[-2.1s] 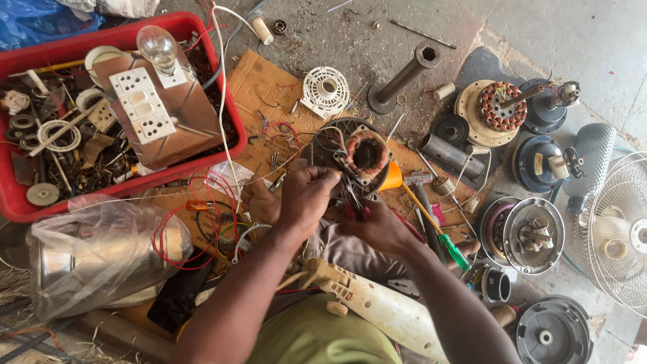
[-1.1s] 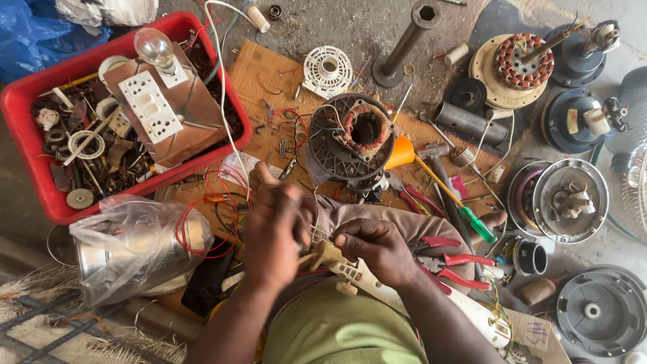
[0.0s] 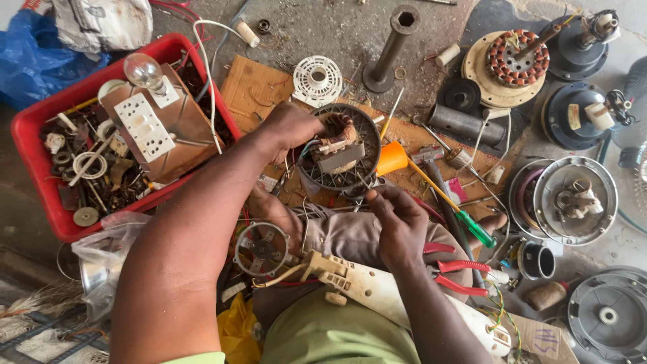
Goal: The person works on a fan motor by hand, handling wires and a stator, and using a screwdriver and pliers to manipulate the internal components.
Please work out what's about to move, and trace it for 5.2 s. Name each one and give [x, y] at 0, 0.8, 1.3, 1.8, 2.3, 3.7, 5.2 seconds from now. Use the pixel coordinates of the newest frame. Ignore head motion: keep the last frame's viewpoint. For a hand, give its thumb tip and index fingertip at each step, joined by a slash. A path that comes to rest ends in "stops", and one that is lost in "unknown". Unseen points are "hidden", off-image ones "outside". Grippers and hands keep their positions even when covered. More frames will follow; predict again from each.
copper-wound stator: [338, 145] [335, 138] [330, 152] [338, 157] [347, 154] [356, 147] [349, 144]
small yellow screwdriver: hidden hidden hidden hidden hidden [406, 190] [467, 205]
thin white string: [361, 182] [332, 217] stops
left hand: [322, 128]/[318, 136] [316, 136]/[314, 125] [328, 171]/[315, 139] [352, 161]/[332, 128] [362, 156]/[334, 128] [369, 140]/[348, 142] [347, 151]/[343, 122]
right hand: [373, 198]/[374, 192] [397, 219]/[399, 194] [384, 203]/[412, 212] [384, 203]/[411, 212] [386, 204]/[418, 217] [408, 202]/[403, 183] [459, 214]/[462, 198]

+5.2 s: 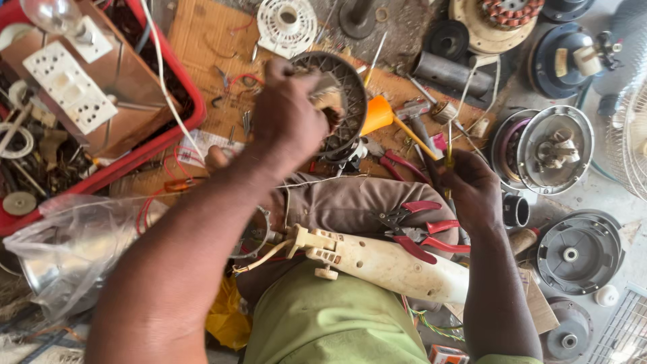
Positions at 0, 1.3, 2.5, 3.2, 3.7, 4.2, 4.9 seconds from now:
copper-wound stator: [325, 99] [312, 101] [312, 101] [296, 87] [299, 88] [302, 87] [308, 88]
small yellow screwdriver: [449, 160] [469, 144] [377, 170] [372, 130] [363, 121] [362, 119] [371, 114]
thin white string: [318, 181] [345, 156] [337, 152] [305, 161] stops
left hand: [323, 107]/[317, 73] [336, 165]/[339, 173] [321, 135]/[310, 118] [296, 122]/[275, 55] [297, 127]/[284, 59] [301, 128]/[292, 56] [302, 130]/[297, 55]
right hand: [441, 170]/[444, 153] [445, 151]/[444, 146] [355, 160]/[351, 161] [337, 130]/[335, 129] [329, 121]/[328, 120] [330, 123]/[329, 126] [340, 113]/[338, 113]

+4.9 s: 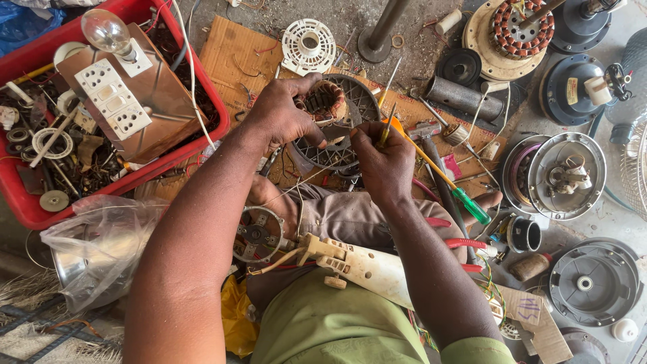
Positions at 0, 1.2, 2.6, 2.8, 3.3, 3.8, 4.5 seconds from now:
copper-wound stator: [327, 107] [331, 110] [349, 127] [346, 122] [346, 113] [357, 98] [347, 104]
small yellow screwdriver: [385, 133] [375, 143] [383, 179] [388, 182] [380, 191] [403, 154] hidden
thin white string: [318, 173] [315, 173] [359, 159] [355, 155] hidden hidden hidden
left hand: [319, 146]/[317, 76] [332, 142]/[320, 76] [344, 128]/[338, 130] [338, 123]/[333, 124] [360, 134]/[358, 133] [372, 112]/[369, 118] [375, 136]/[375, 126]
right hand: [356, 131]/[354, 131] [349, 139]/[349, 140] [371, 161]/[367, 164] [373, 175]/[363, 163] [371, 163]/[360, 161] [394, 128]/[389, 114] [393, 119]/[388, 115]

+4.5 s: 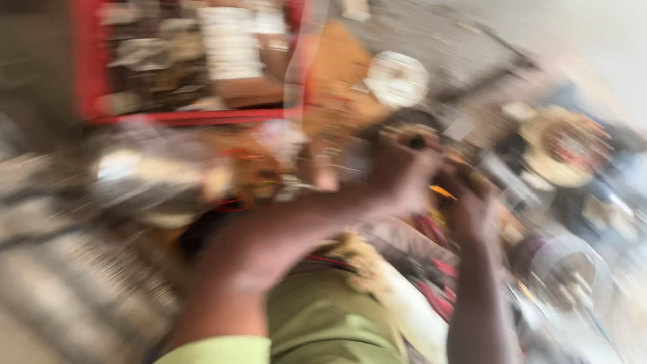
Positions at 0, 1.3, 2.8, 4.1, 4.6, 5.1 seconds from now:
copper-wound stator: [414, 144] [401, 145] [389, 146] [391, 148] stops
small yellow screwdriver: hidden [443, 181] [423, 211] [414, 200] [415, 215] [429, 204]
thin white string: hidden [411, 168] [395, 175] [390, 174] [398, 174] [397, 174]
left hand: [425, 180]/[429, 173] [408, 166]/[403, 162] [390, 156]/[392, 145] [391, 159]/[393, 152] [391, 160]/[394, 154] [402, 160]/[368, 175]
right hand: [444, 173]/[439, 169] [408, 173]/[414, 154] [408, 189]/[405, 187] [393, 185]/[391, 187] [423, 192]/[426, 191] [402, 189]/[403, 182]

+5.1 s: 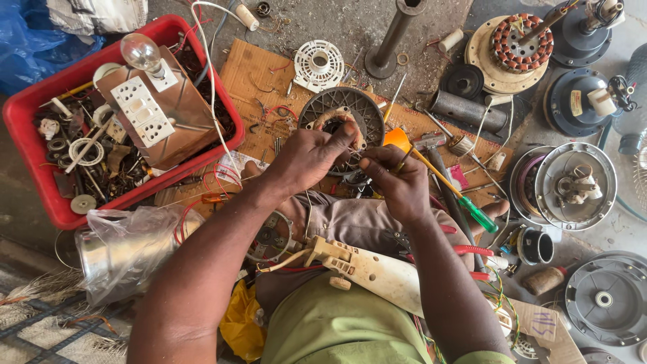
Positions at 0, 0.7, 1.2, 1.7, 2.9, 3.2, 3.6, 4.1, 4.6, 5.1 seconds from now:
copper-wound stator: [340, 130] [339, 128] [339, 128] [335, 131] [344, 139] [347, 142] [346, 139] [350, 134] stops
small yellow screwdriver: [397, 169] [395, 173] [400, 169] [390, 186] [379, 183] [381, 185] [388, 186] [383, 172] [395, 171] [403, 174]
left hand: [351, 139]/[330, 166] [342, 158]/[345, 147] [349, 141]/[345, 138] [342, 141]/[340, 129] [336, 149]/[338, 140] [345, 154]/[339, 139] [341, 149]/[336, 140] [350, 149]/[344, 146] [358, 144]/[352, 138] [360, 139]/[358, 124]
right hand: [365, 166]/[364, 158] [372, 159]/[372, 160] [381, 150]/[380, 146] [371, 167]/[374, 167] [361, 165]/[361, 164] [362, 167]/[362, 167] [371, 166]/[371, 166] [351, 165]/[354, 153] [369, 157]/[368, 153] [377, 161]/[376, 156]

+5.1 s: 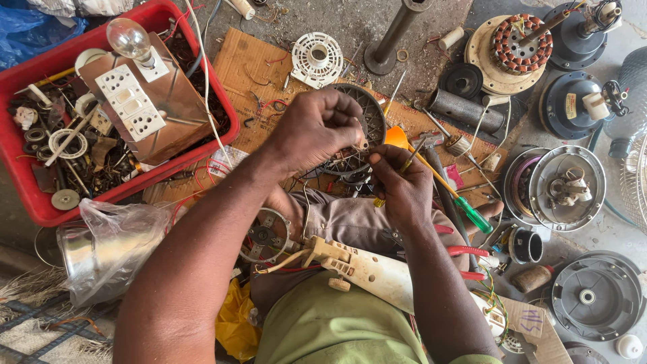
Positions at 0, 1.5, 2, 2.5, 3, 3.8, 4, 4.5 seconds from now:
copper-wound stator: [344, 129] [342, 139] [344, 125] [346, 131] [348, 136] [350, 146] [349, 152] [348, 158]
small yellow screwdriver: [400, 172] [382, 174] [396, 168] [394, 185] [407, 188] [390, 190] [394, 190] [410, 203]
thin white string: [352, 155] [347, 158] [347, 149] [347, 153] [353, 159] [346, 175] [345, 180] [349, 198]
left hand: [358, 136]/[357, 120] [332, 111]/[338, 127] [346, 85]/[350, 105] [353, 92]/[354, 111] [358, 103]/[360, 119] [354, 115]/[354, 135] [351, 122]/[352, 142] [345, 127]/[352, 148]
right hand: [374, 158]/[373, 153] [368, 160]/[364, 159] [372, 150]/[378, 143] [370, 173]/[366, 173] [387, 173]/[386, 169] [392, 165]/[380, 159] [384, 172]/[376, 173] [388, 202]/[383, 199]

